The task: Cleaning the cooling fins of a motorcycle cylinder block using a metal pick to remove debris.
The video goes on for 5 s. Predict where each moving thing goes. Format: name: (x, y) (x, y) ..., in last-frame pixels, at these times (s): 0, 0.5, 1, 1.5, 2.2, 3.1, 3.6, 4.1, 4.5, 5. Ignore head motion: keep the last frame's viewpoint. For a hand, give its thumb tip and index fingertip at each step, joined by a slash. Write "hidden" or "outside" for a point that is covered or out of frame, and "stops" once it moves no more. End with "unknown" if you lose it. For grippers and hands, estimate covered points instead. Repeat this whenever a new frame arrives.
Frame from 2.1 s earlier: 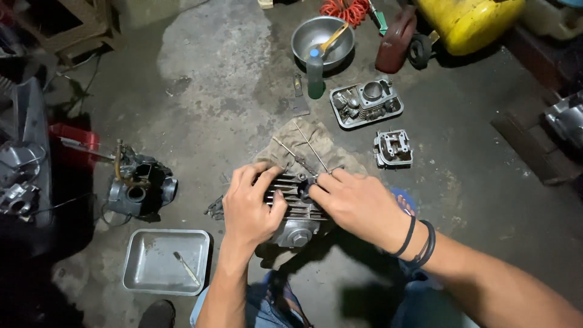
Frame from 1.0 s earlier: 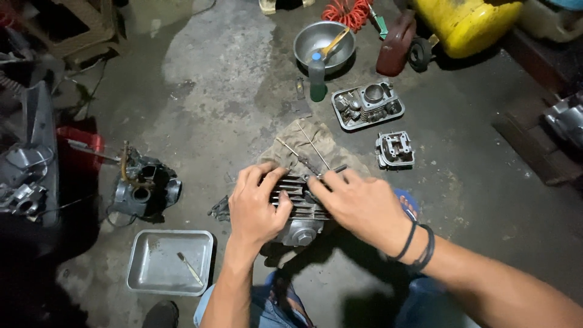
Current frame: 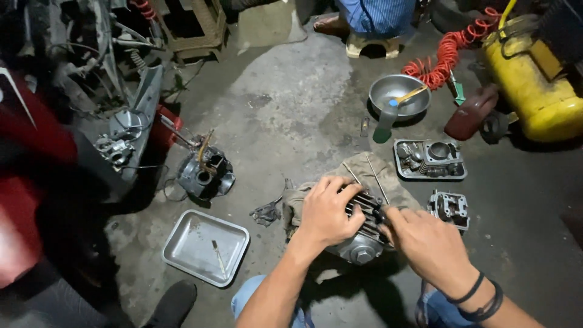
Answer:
right hand: (386, 229)/(390, 210) (398, 227)/(391, 212) (381, 217)/(396, 222) (393, 227)/(391, 208) (393, 218)/(412, 231) (395, 219)/(413, 232) (403, 214)/(407, 219) (399, 224)/(408, 223) (395, 214)/(407, 222) (398, 217)/(407, 224)

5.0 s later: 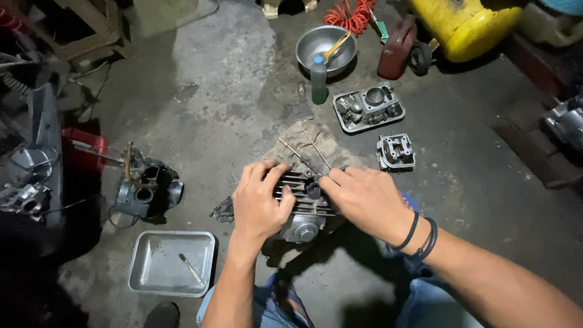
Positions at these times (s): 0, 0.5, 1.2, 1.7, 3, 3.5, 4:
finned metal cylinder head: (301, 206) (301, 205) (304, 205) (305, 204) (264, 212) stops
metal pick with dark handle: hidden (326, 177) (361, 146) (362, 152) (328, 169) (300, 204) (286, 204)
left hand: (288, 190)/(290, 167) (288, 191)/(289, 168) (293, 205)/(293, 176) (297, 200)/(291, 175) (254, 208)/(250, 185) stops
right hand: (323, 185)/(334, 188) (332, 178)/(356, 186) (366, 151)/(369, 141) (371, 158)/(369, 146) (337, 176)/(333, 163) (309, 209)/(302, 201) (296, 208)/(294, 205)

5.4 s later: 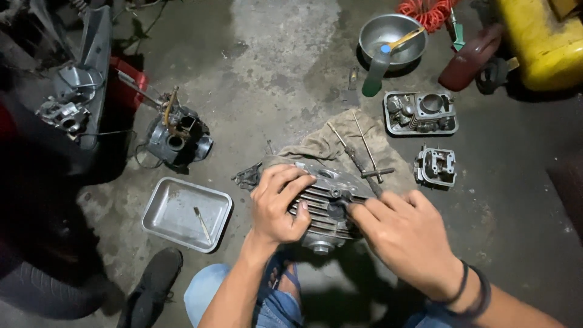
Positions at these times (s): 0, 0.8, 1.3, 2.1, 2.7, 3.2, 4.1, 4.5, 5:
finned metal cylinder head: (321, 204) (316, 203) (314, 203) (304, 202) (297, 198) (298, 192) (302, 191) stops
metal pick with dark handle: (345, 206) (338, 209) (344, 204) (323, 198) (313, 185) (317, 178) (322, 183) (322, 176) (320, 174)
left hand: (307, 205)/(313, 178) (303, 202)/(308, 177) (296, 200)/(307, 176) (285, 189)/(297, 167) (279, 180)/(289, 161) (280, 175)/(287, 155) (284, 173)/(291, 152) stops
right hand: (362, 222)/(353, 204) (357, 221)/(350, 210) (353, 203)/(355, 203) (334, 203)/(335, 199) (321, 188)/(317, 181) (322, 182)/(325, 180) (336, 179)/(340, 181) (328, 175)/(354, 182) (333, 178)/(339, 180)

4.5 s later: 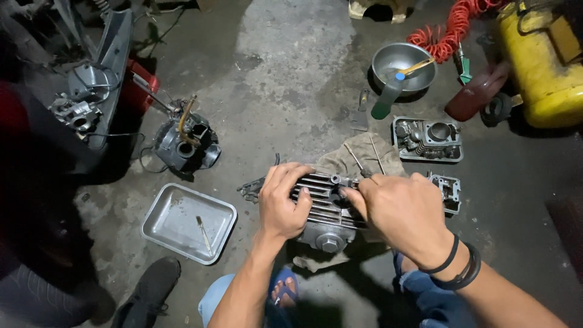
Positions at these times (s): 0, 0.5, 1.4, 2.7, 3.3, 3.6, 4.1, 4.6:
right hand: (349, 192)/(372, 200) (356, 195)/(361, 197) (354, 191)/(353, 193) (357, 193)/(363, 198) (357, 191)/(362, 197) (363, 185)/(367, 191) (359, 194)/(363, 197) (366, 195)/(374, 199)

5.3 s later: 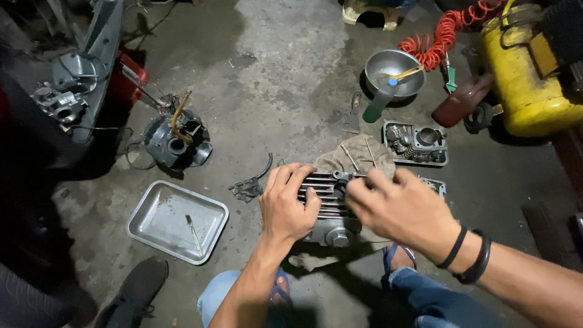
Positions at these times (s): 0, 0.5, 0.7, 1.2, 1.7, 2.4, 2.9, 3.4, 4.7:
metal pick with dark handle: (348, 190) (348, 190) hidden hidden hidden hidden (349, 192) (349, 189) (360, 174)
right hand: (361, 198)/(366, 196) (362, 195)/(383, 200) (365, 193)/(360, 194) (357, 186)/(366, 190) (360, 198)/(360, 198) (364, 196)/(366, 196) (364, 195)/(370, 199) (365, 198)/(361, 195) (364, 178)/(389, 201)

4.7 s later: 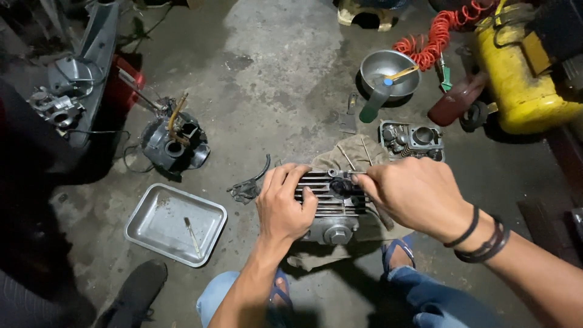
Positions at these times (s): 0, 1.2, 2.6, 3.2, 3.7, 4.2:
finned metal cylinder head: (328, 203) (339, 219) (329, 209) stops
metal pick with dark handle: (357, 173) (374, 177) (357, 179) (371, 172) (355, 184) (363, 181)
left hand: (310, 188)/(311, 168) (324, 203)/(337, 185) (309, 189)/(323, 172) (309, 190)/(322, 173) (309, 191)/(323, 174) (308, 195)/(322, 178)
right hand: (362, 177)/(386, 200) (381, 179)/(378, 174) (365, 181)/(360, 177) (374, 172)/(369, 167) (363, 186)/(358, 180) (371, 186)/(368, 179)

